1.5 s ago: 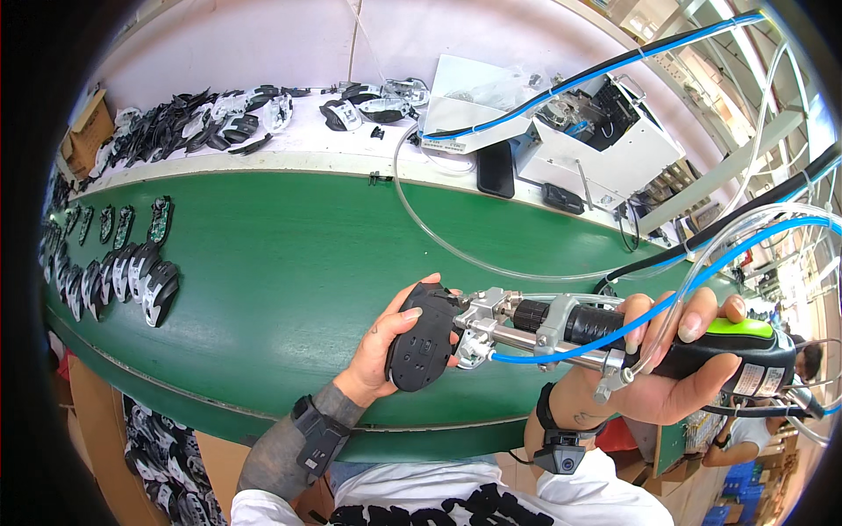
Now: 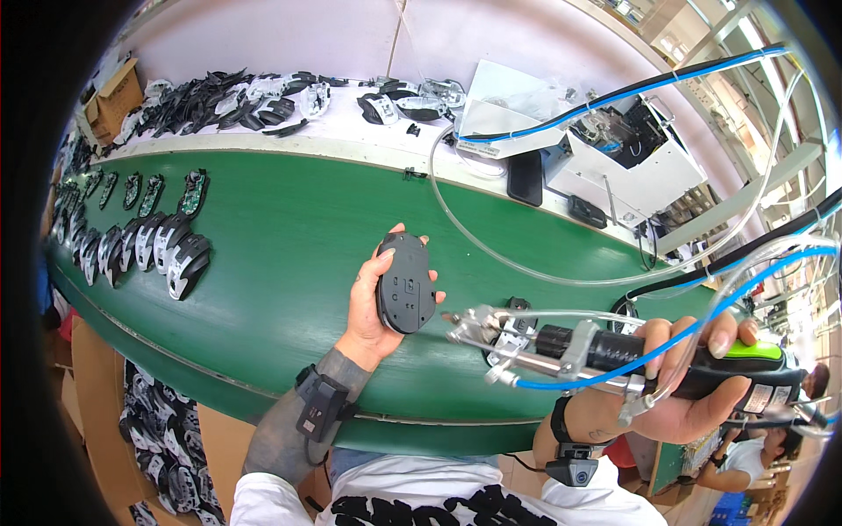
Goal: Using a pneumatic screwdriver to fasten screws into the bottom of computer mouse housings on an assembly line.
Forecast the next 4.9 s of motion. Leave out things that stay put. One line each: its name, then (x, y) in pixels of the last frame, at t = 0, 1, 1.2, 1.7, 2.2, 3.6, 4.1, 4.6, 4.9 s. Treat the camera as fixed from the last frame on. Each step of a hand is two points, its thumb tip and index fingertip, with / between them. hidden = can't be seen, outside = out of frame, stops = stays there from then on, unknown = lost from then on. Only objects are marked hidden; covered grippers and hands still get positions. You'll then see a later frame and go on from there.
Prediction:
pneumatic screwdriver: (651, 358) (632, 380) (625, 381) (606, 367) (676, 342) (705, 338) (693, 320) stops
black and white computer mouse: (405, 281) (420, 303) (423, 306) (419, 300) (371, 283) (441, 339) (451, 331) stops
black and white mouse shell: (188, 267) (188, 267) (188, 267) (188, 267) (188, 267) (188, 267) (239, 280) (231, 281) (226, 282)
black and white mouse shell: (170, 243) (170, 243) (170, 243) (170, 243) (170, 243) (170, 243) (170, 243) (212, 222) (231, 242)
left hand: (389, 254)/(406, 228) (406, 271)/(421, 245) (409, 276)/(426, 250) (404, 272)/(419, 244) (359, 266)/(343, 225) (379, 335)/(422, 315) (260, 295)/(230, 257) (224, 233)/(202, 194) (248, 248)/(233, 220)
right hand: (744, 391)/(753, 320) (729, 417)/(738, 335) (718, 422)/(729, 335) (700, 418)/(708, 327) (726, 348)/(716, 264) (744, 331)/(741, 273) (723, 312)/(722, 260) (719, 311)/(717, 260) (716, 304)/(711, 254)

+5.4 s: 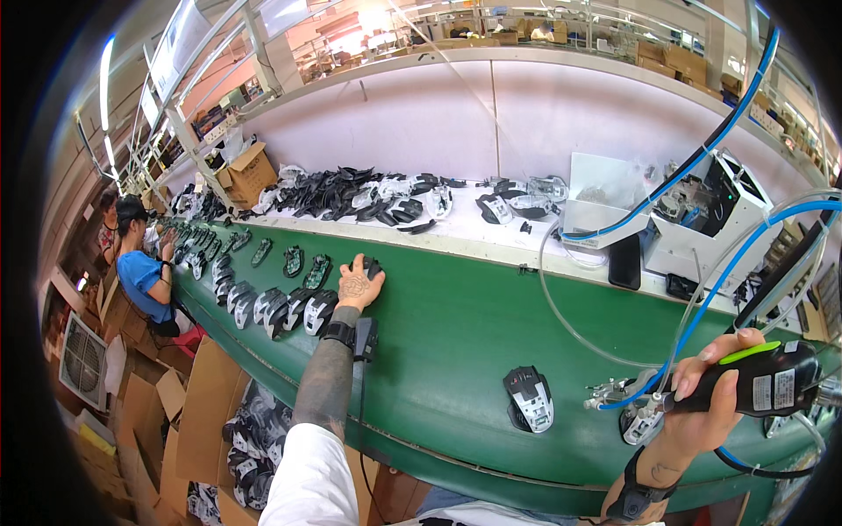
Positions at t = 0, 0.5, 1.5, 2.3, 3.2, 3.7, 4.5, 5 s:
pneumatic screwdriver: (714, 380) (710, 382) (714, 384) (697, 379) (693, 375) (692, 380) (702, 384) (703, 383)
black and white mouse shell: (368, 271) (375, 271) (388, 287) stops
black and white mouse shell: (320, 312) (320, 312) (338, 308) (331, 258) (333, 271) (341, 257) (350, 264) (351, 276)
black and white mouse shell: (297, 308) (297, 308) (297, 308) (297, 308) (297, 308) (297, 308) (297, 308) (317, 316)
left hand: (379, 271)/(355, 253) (386, 278)/(375, 255) (355, 319)/(338, 291) (344, 276)/(337, 251) (349, 291)/(346, 262) (351, 271)/(340, 247) (366, 276)/(359, 252) (331, 343)/(309, 312)

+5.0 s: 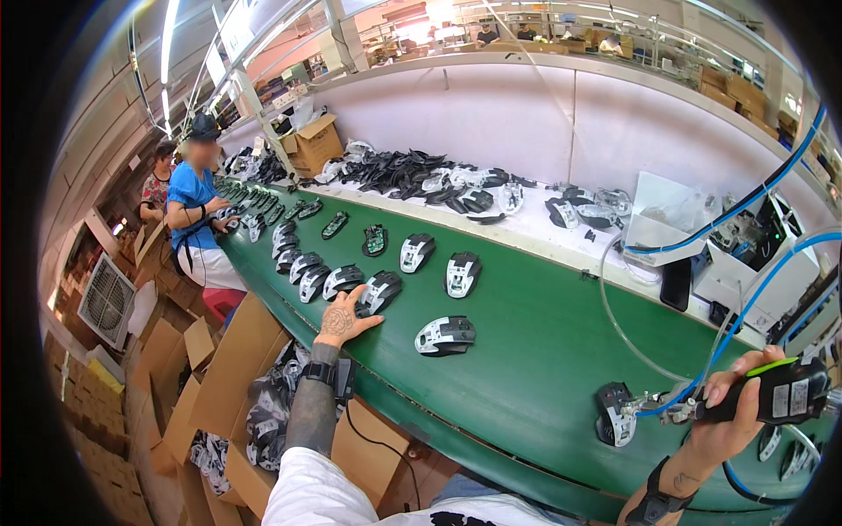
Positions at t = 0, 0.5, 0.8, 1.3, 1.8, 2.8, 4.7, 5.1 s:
pneumatic screwdriver: (739, 397) (741, 405) (740, 401) (741, 403) (738, 407) (726, 392) (732, 415) (726, 412)
black and white mouse shell: (462, 274) (462, 274) (462, 274) (462, 274) (462, 274) (462, 274) (554, 356) (581, 389)
black and white mouse shell: (379, 292) (384, 298) (392, 304) (403, 313) (424, 303) hidden hidden hidden
black and white mouse shell: (342, 281) (342, 281) (386, 282) (392, 288) (417, 294) hidden hidden hidden
black mouse base with circuit board: hidden hidden hidden hidden hidden hidden (556, 356) (580, 392)
left hand: (382, 321)/(362, 288) (389, 273)/(357, 252) (395, 302)/(377, 269) (393, 305)/(382, 282) (430, 316)/(406, 285) (319, 384)/(272, 363) (550, 329)/(571, 325) (581, 374)/(600, 360)
right hand: (755, 382)/(768, 344) (752, 391)/(767, 353) (746, 387)/(765, 347) (746, 388)/(767, 346) (752, 390)/(767, 349) (744, 371)/(758, 334) (768, 406)/(783, 363) (775, 437)/(794, 385)

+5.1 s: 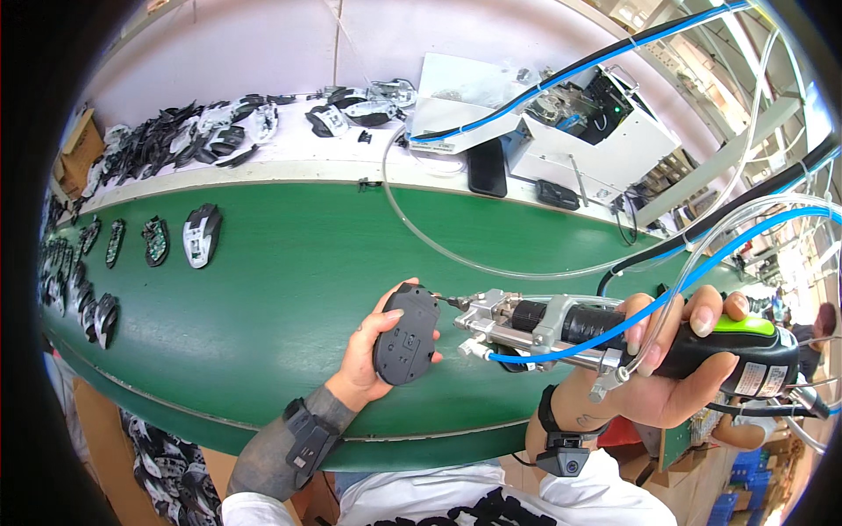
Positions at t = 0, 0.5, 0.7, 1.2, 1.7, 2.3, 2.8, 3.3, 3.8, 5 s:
pneumatic screwdriver: (642, 335) (637, 338) (645, 336) (641, 328) (633, 328) (594, 383) (602, 382) (599, 366) (630, 338) (694, 322)
black and white mouse shell: (405, 334) (413, 344) (403, 330) (399, 331) (404, 329) (395, 320) (384, 311) (374, 306) (379, 302) (371, 324)
black mouse base with circuit board: (407, 334) (413, 344) (404, 329) (401, 331) (405, 329) (396, 320) (385, 311) (374, 306) (381, 302) (370, 323)
left hand: (396, 313)/(417, 283) (407, 329)/(426, 288) (400, 314)/(412, 276) (389, 318)/(410, 274) (393, 313)/(409, 273) (386, 302)/(398, 270) (378, 293)/(383, 262) (362, 288)/(374, 252) (382, 296)/(376, 250) (379, 335)/(371, 298)
right hand: (736, 366)/(740, 293) (725, 365)/(734, 292) (737, 364)/(747, 291) (727, 344)/(733, 278) (728, 345)/(736, 275) (707, 416)/(724, 320) (721, 423)/(734, 319) (705, 394)/(713, 292) (676, 361)/(680, 263) (733, 312)/(737, 247)

